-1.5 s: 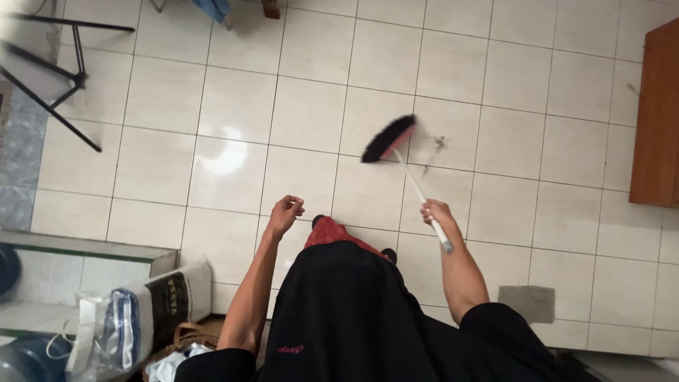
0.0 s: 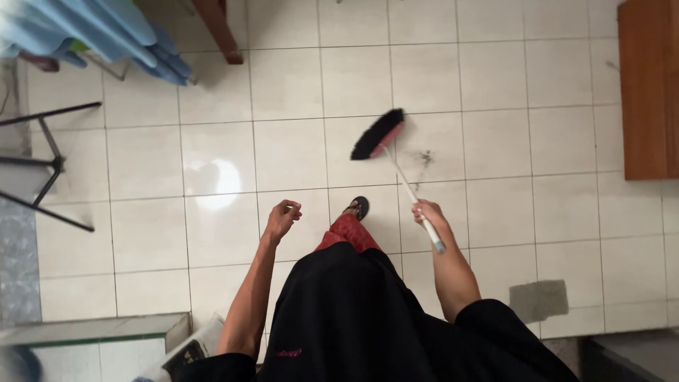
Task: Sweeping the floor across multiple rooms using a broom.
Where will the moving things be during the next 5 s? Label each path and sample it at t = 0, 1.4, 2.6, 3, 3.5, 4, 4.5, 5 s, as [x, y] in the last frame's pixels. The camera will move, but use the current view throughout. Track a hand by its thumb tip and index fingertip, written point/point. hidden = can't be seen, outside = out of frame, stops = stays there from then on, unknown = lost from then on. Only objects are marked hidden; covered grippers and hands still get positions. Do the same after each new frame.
broom with white handle and black bristles: [395, 163] [412, 123] [382, 88] [427, 112] [380, 11] [443, 17] [474, 96] [479, 1]
left hand: [300, 204]/[299, 206] [317, 102]/[317, 106] [307, 54]/[306, 61] [320, 49]/[317, 56] [331, 19]/[330, 24] outside outside outside
right hand: [414, 205]/[411, 200] [417, 166]/[418, 163] [384, 127]/[386, 126] [412, 141]/[410, 142] [381, 52]/[384, 52] [437, 51]/[435, 55] [455, 124]/[449, 128] [454, 37]/[455, 41]

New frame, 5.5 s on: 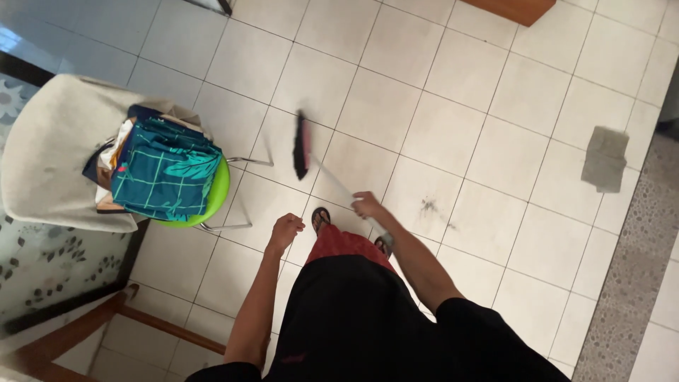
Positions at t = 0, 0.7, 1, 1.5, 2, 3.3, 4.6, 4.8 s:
broom with white handle and black bristles: [330, 175] [434, 209] [404, 181] [320, 153] [424, 199] [372, 108] [436, 77] [402, 44]
left hand: [302, 217]/[302, 224] [301, 187]/[303, 191] [298, 186]/[299, 192] [293, 185]/[294, 193] [300, 168]/[297, 176] [340, 114]/[337, 119] [395, 40]/[390, 47] [392, 29]/[386, 35]
right hand: [351, 204]/[351, 196] [433, 246]/[431, 243] [403, 234]/[409, 225] [335, 187]/[338, 178] [426, 236]/[421, 239] [382, 142]/[384, 141] [416, 118]/[418, 119] [390, 86]/[394, 88]

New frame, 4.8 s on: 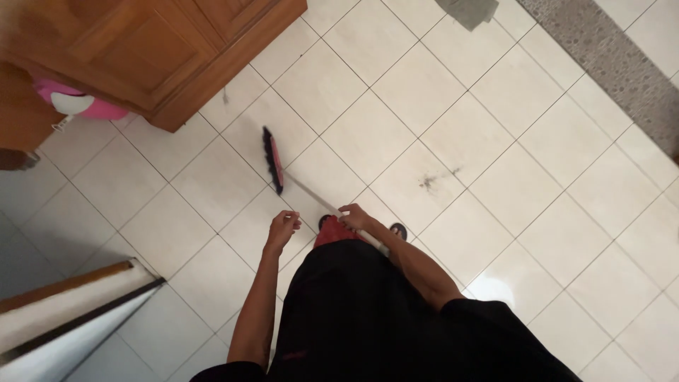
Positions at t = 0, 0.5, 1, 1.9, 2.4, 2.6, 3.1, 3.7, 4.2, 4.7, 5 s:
broom with white handle and black bristles: [302, 187] [378, 155] [446, 200] [425, 174] [529, 217] [566, 250] [504, 227] [493, 238] [466, 251] [444, 214] [466, 268]
left hand: [298, 212]/[298, 215] [294, 201]/[294, 205] [309, 196]/[307, 199] [363, 207]/[360, 209] [404, 211]/[401, 212] [415, 211]/[410, 212] [410, 213]/[408, 213] [392, 207]/[388, 207] [361, 203]/[357, 204] [349, 201]/[346, 202] [355, 196]/[351, 198]
right hand: [338, 219]/[337, 210] [400, 193]/[397, 192] [445, 235]/[442, 237] [440, 212]/[435, 212] [517, 272]/[519, 265] [539, 288]/[544, 287] [490, 271]/[493, 269] [477, 292]/[480, 282] [439, 279]/[442, 283] [423, 266]/[429, 257] [435, 292]/[437, 293]

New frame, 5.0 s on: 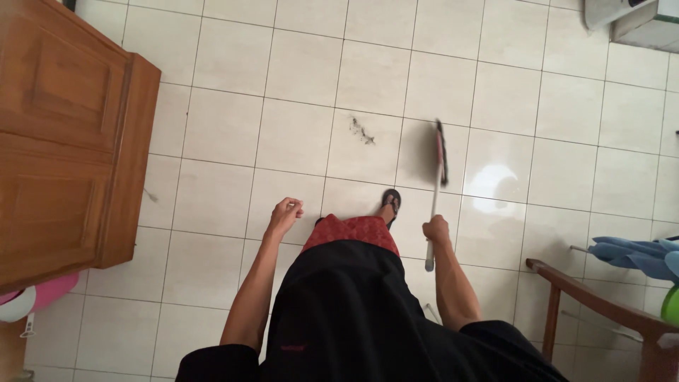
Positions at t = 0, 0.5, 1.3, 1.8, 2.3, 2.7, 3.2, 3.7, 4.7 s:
broom with white handle and black bristles: [437, 186] [369, 171] [452, 184] [466, 182] [494, 171] [526, 153] [546, 120] [584, 91] outside
left hand: [302, 201]/[301, 204] [306, 200]/[304, 203] [370, 187]/[369, 180] [423, 167]/[417, 173] [441, 156]/[436, 161] [470, 121]/[464, 126] [503, 75]/[495, 81] [546, 51]/[537, 56] [664, 2]/[654, 8]
right hand: [428, 223]/[431, 223] [372, 215]/[375, 213] [452, 226]/[454, 222] [464, 211]/[460, 215] [491, 209]/[488, 209] [520, 190]/[515, 188] [533, 153]/[528, 153] [578, 122]/[571, 123] [671, 88]/[662, 96]

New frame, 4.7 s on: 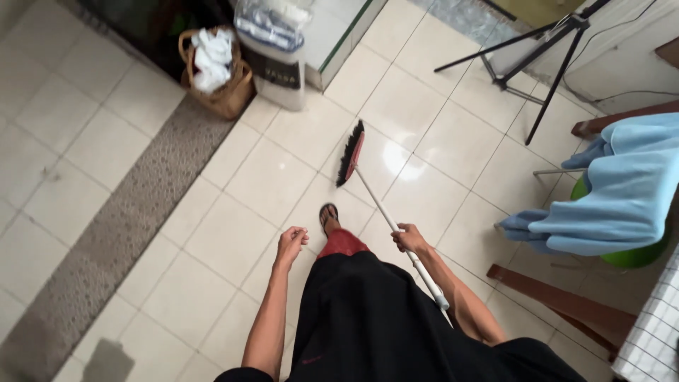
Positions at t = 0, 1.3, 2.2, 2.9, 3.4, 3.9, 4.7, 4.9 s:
broom with white handle and black bristles: [373, 197] [441, 64] outside outside outside outside outside outside
left hand: [306, 228]/[307, 230] [368, 57]/[367, 66] outside outside outside outside outside outside
right hand: [392, 232]/[395, 224] [451, 98]/[451, 100] outside outside outside outside outside outside

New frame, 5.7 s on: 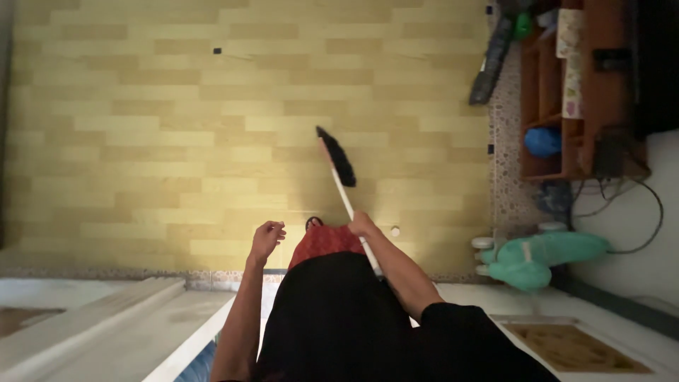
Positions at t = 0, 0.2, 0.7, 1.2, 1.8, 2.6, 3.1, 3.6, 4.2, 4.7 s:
broom with white handle and black bristles: [339, 186] [319, 188] [422, 165] [413, 173] [274, 162] [408, 84] [319, 98] [309, 73] [435, 22] [358, 27]
left hand: [282, 222]/[284, 226] [274, 229]/[277, 233] [278, 233]/[281, 238] [281, 234]/[284, 239] [258, 225]/[262, 230] [262, 174]/[267, 178] [292, 167]/[297, 171] [302, 163]/[307, 168] [299, 127]/[303, 133] [295, 107]/[299, 113]
right hand: [351, 224]/[352, 220] [337, 220]/[337, 219] [426, 210]/[431, 206] [417, 198]/[420, 199] [302, 181]/[300, 179] [415, 108]/[421, 113] [347, 117]/[348, 118] [348, 87]/[344, 87] [434, 57]/[436, 54] [381, 64]/[383, 62]

